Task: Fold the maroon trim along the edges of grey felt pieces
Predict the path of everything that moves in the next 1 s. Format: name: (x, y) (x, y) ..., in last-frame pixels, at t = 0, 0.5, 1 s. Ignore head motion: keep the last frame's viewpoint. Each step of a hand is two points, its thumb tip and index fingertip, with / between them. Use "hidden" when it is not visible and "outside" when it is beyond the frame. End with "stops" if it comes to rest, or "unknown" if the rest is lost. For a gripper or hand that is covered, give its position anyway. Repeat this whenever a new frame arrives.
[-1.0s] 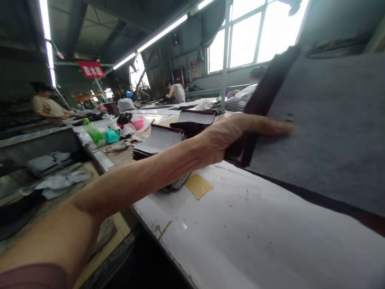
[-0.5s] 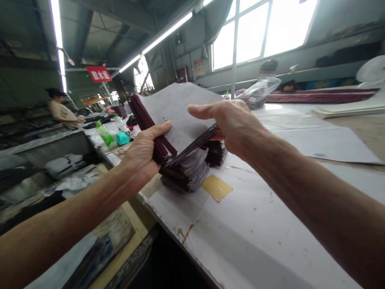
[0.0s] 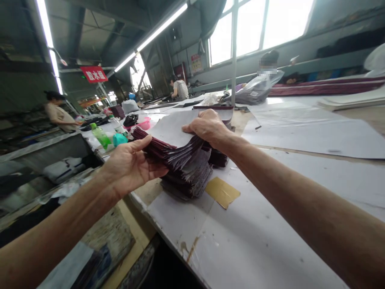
left hand: (153, 141)/(164, 140) (154, 141)/(164, 147) (139, 137)/(140, 142)
right hand: (183, 127)/(192, 126) (186, 129)/(189, 116) (191, 121)/(198, 102)

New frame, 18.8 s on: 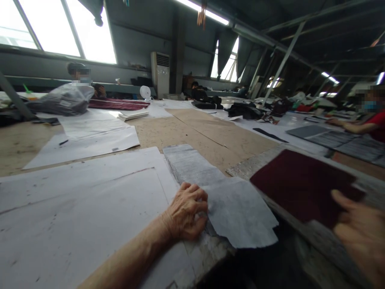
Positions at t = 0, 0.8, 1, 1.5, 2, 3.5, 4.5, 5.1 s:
grey felt piece with maroon backing: hidden (115, 277) (104, 286) (107, 281) (94, 283) (95, 275) (117, 269) (129, 262)
left hand: (204, 220)/(208, 216) (88, 246)/(100, 228) (85, 247)/(100, 231) (93, 233)/(102, 228) (78, 247)/(98, 239) (59, 257)/(84, 242) (94, 239)/(107, 235) (113, 239)/(134, 222)

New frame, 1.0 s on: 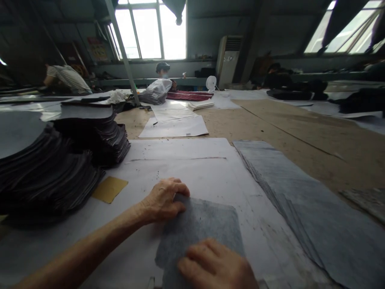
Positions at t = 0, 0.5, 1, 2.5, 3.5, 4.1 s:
grey felt piece with maroon backing: (202, 243) (198, 240) (194, 236) (195, 230) (211, 237) (219, 237)
left hand: (182, 205)/(190, 198) (185, 197)/(192, 196) (178, 202)/(191, 204) (170, 203)/(182, 200) (190, 202)/(197, 204) (202, 210)/(218, 204)
right hand: (194, 257)/(185, 259) (203, 205)/(198, 198) (206, 202)/(197, 199) (203, 206)/(192, 200) (235, 201)/(224, 199) (231, 205)/(222, 201)

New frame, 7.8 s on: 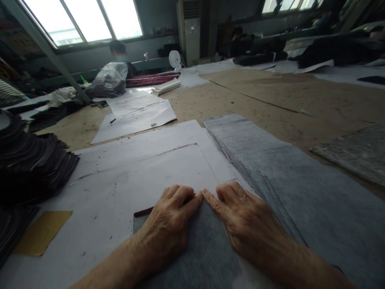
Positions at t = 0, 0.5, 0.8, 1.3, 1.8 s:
grey felt piece with maroon backing: (189, 249) (184, 257) (179, 261) (167, 264) (154, 240)
left hand: (186, 213)/(207, 198) (125, 231)/(151, 210) (127, 228)/(149, 207) (137, 218)/(149, 211) (125, 208)/(135, 210)
right hand: (225, 210)/(202, 193) (226, 207)/(203, 193) (206, 195)/(193, 191) (174, 207)/(172, 212) (166, 192)/(167, 196)

